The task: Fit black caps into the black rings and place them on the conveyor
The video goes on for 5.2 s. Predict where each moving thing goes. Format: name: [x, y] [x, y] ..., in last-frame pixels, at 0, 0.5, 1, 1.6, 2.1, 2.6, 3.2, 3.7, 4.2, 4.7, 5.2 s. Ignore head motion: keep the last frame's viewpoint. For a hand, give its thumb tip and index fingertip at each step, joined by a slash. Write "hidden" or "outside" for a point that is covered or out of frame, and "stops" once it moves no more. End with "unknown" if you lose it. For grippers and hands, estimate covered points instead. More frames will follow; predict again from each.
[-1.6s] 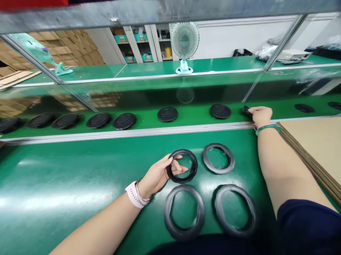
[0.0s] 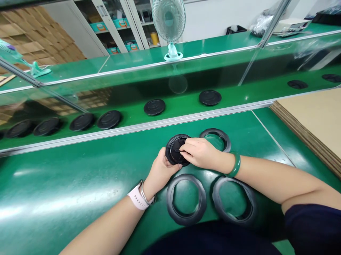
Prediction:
black plastic ring: [178, 150] [179, 150] [179, 151] [180, 151] [178, 151] [176, 153] [174, 154] [179, 147] [233, 92] [206, 100] [206, 100]
black round cap: [178, 150] [179, 150] [180, 151] [180, 150] [179, 151] [176, 154] [174, 154] [179, 148] [233, 92] [206, 100] [206, 100]
left hand: [183, 165]/[175, 151] [182, 165]/[174, 151] [182, 165]/[173, 153] [183, 166]/[173, 152] [183, 164]/[172, 150] [186, 170]/[172, 148] [174, 155]/[170, 148] [174, 154]/[169, 145] [190, 167]/[193, 150] [196, 165]/[199, 150] [200, 182]/[206, 154]
right hand: [182, 152]/[182, 153] [182, 152]/[182, 153] [182, 154]/[182, 154] [182, 153]/[176, 148] [181, 151]/[175, 144] [182, 142]/[184, 139] [180, 156]/[179, 143] [184, 142]/[186, 133] [220, 105]/[223, 99] [146, 157]/[142, 156] [143, 166]/[142, 170]

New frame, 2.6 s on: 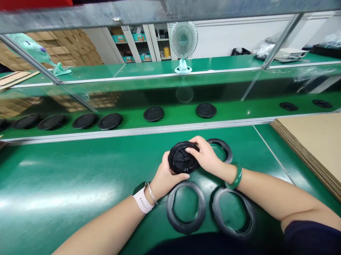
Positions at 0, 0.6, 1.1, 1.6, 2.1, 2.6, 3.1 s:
black plastic ring: [184, 157] [182, 158] [187, 152] [237, 108] [214, 113] stops
black round cap: [184, 158] [182, 158] [187, 152] [237, 107] [213, 113] stops
left hand: [189, 176]/[176, 153] [178, 160]/[174, 153] [179, 159]/[174, 150] [192, 174]/[196, 157] [198, 173]/[202, 158] [201, 190]/[208, 162] [200, 189]/[207, 162]
right hand: [187, 148]/[189, 146] [184, 161]/[184, 149] [189, 149]/[191, 140] [224, 117]/[226, 112] [154, 159]/[150, 158] [151, 167]/[148, 171] [152, 165]/[150, 168]

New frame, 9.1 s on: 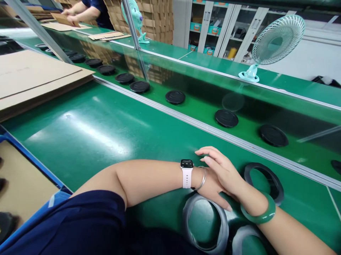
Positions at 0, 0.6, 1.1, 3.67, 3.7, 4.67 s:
left hand: [230, 212]/[237, 200] [229, 211]/[237, 202] [230, 211]/[236, 203] [228, 209]/[237, 180] [228, 209]/[237, 180] unknown
right hand: [204, 158]/[196, 156] [203, 160]/[197, 160] [203, 161]/[198, 161] [201, 168]/[190, 162] [201, 168]/[190, 163] [201, 165]/[193, 157]

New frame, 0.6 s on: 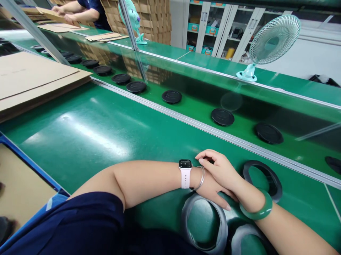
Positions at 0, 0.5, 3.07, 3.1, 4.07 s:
left hand: [228, 211]/[236, 202] [229, 210]/[235, 202] [227, 209]/[235, 179] [227, 208]/[236, 180] unknown
right hand: [201, 160]/[196, 160] [201, 160]/[196, 161] [199, 167]/[188, 162] [199, 167]/[188, 163] [199, 165]/[191, 157]

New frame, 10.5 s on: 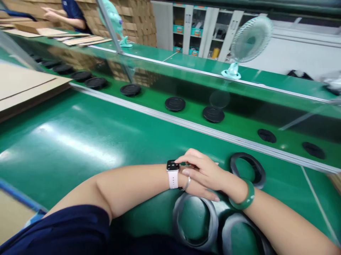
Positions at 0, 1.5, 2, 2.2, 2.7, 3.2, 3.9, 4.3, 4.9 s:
black plastic ring: [247, 171] [247, 171] [247, 171] [247, 171] [247, 171] [247, 171] [241, 170] [227, 159] [215, 148]
black round cap: [266, 135] [266, 135] [266, 135] [266, 135] [250, 132] [238, 131] [244, 131] [243, 130] [245, 127]
left hand: [212, 202]/[221, 178] [212, 197]/[223, 178] [213, 200]/[221, 176] [218, 201]/[229, 192] [221, 189]/[232, 180] [219, 190]/[236, 176] [218, 189]/[234, 176] [218, 165]/[219, 164] [219, 154]/[213, 141]
right hand: [182, 171]/[174, 163] [179, 169]/[175, 159] [181, 173]/[174, 165] [211, 138]/[208, 129] [251, 133]/[250, 132] [238, 130]/[238, 130] [244, 130]/[245, 131] [243, 129]/[243, 130] [244, 125]/[244, 126]

